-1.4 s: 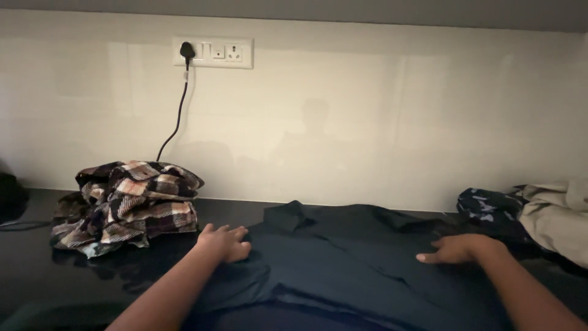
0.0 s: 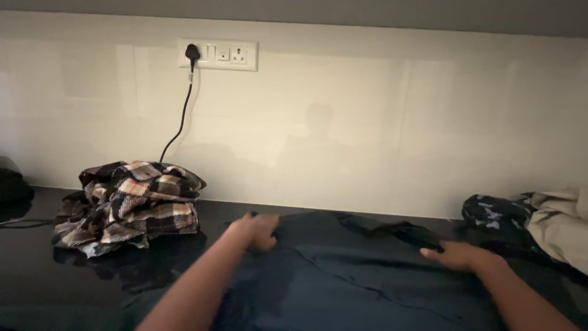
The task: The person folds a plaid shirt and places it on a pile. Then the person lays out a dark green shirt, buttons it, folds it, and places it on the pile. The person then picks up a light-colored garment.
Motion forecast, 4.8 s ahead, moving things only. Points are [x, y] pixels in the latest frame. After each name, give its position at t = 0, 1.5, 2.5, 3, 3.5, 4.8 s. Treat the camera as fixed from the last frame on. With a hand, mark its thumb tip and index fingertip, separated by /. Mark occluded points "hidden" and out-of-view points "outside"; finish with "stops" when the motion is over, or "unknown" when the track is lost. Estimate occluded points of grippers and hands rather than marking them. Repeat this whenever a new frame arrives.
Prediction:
dark green shirt: [345, 274] [343, 274] [339, 269] [334, 272] [336, 275] [333, 282]
left hand: [271, 238]/[270, 225] [377, 327]/[402, 309] [349, 264]/[350, 245] [394, 290]/[389, 274] unknown
right hand: [424, 250]/[443, 245] [429, 252]/[438, 247] [438, 258]/[433, 250] [441, 257]/[434, 250] [439, 259]/[434, 251] [403, 241]/[426, 249]

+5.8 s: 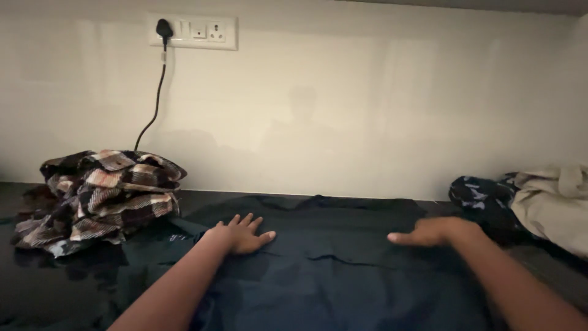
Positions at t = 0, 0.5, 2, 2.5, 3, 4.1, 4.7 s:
dark green shirt: [320, 260] [319, 257] [315, 252] [307, 254] [313, 255] [313, 251] [315, 245]
right hand: [394, 239]/[419, 236] [389, 248]/[409, 226] [417, 260]/[400, 238] [399, 247]/[411, 235] [388, 248]/[418, 242] [416, 238]/[428, 229] [413, 236]/[437, 228]

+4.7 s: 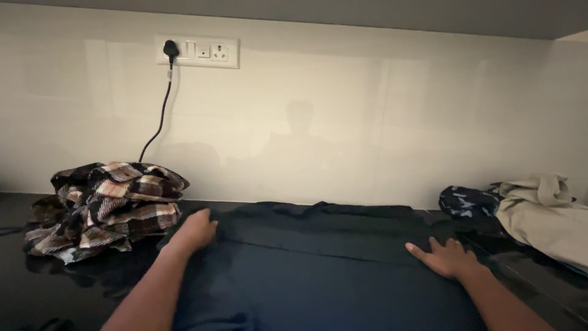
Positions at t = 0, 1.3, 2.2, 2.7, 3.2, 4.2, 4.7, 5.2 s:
left hand: [216, 222]/[208, 216] [218, 233]/[213, 226] [224, 231]/[218, 230] [226, 231]/[219, 227] [219, 236]/[211, 233] [222, 238]/[213, 234] [222, 235]/[211, 233] [225, 233]/[214, 231]
right hand: [409, 248]/[433, 240] [398, 248]/[417, 238] [394, 246]/[412, 219] [402, 245]/[425, 237] [364, 214]/[369, 216] [369, 221]/[376, 214] [368, 215]/[382, 216] [346, 189]/[356, 193]

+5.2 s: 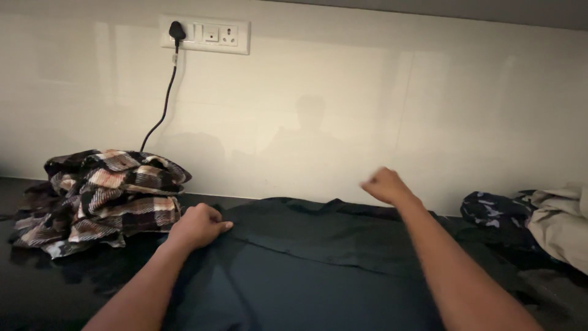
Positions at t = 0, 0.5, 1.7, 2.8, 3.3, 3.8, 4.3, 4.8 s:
left hand: [231, 227]/[219, 225] [230, 226]/[218, 229] [224, 227]/[216, 229] [225, 232]/[223, 231] [224, 226]/[223, 228] [226, 224]/[219, 233] [223, 223]/[223, 225] [233, 241]/[236, 212]
right hand: [361, 186]/[371, 191] [269, 234]/[277, 230] [227, 228]/[232, 239] [232, 223]/[232, 230] [233, 226]/[238, 236] [231, 227]/[237, 238] [234, 219]/[234, 225] [262, 237]/[262, 239]

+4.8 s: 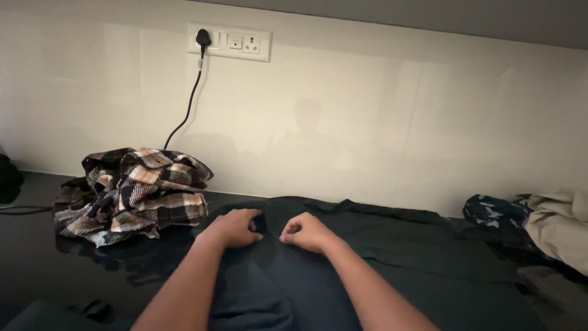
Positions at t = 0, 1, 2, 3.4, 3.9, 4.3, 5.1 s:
left hand: [259, 240]/[259, 213] [265, 241]/[263, 233] [263, 239]/[263, 235] [260, 236]/[263, 235] [260, 236]/[261, 235] [261, 231]/[256, 229] [280, 248]/[299, 230]
right hand: [284, 237]/[284, 239] [275, 248]/[285, 243] [272, 236]/[273, 232] [275, 237]/[277, 237] [282, 220]/[284, 222] [305, 248]/[308, 244] [301, 251]/[311, 248]

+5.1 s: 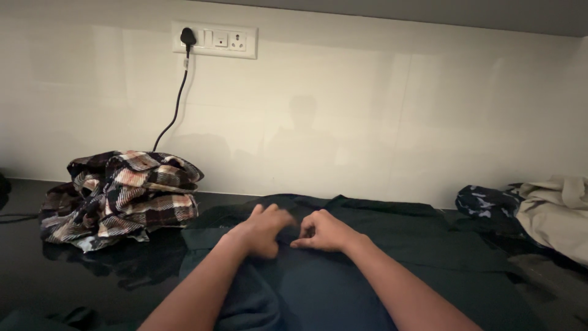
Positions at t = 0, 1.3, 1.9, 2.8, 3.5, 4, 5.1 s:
left hand: [272, 243]/[291, 225] [268, 238]/[273, 235] [282, 240]/[276, 229] [293, 245]/[289, 240] [289, 239]/[289, 239] stops
right hand: [294, 246]/[304, 243] [296, 241]/[297, 239] [294, 242]/[297, 240] [300, 235]/[301, 239] [300, 235]/[304, 239] [299, 236]/[303, 239] [306, 238]/[306, 236]

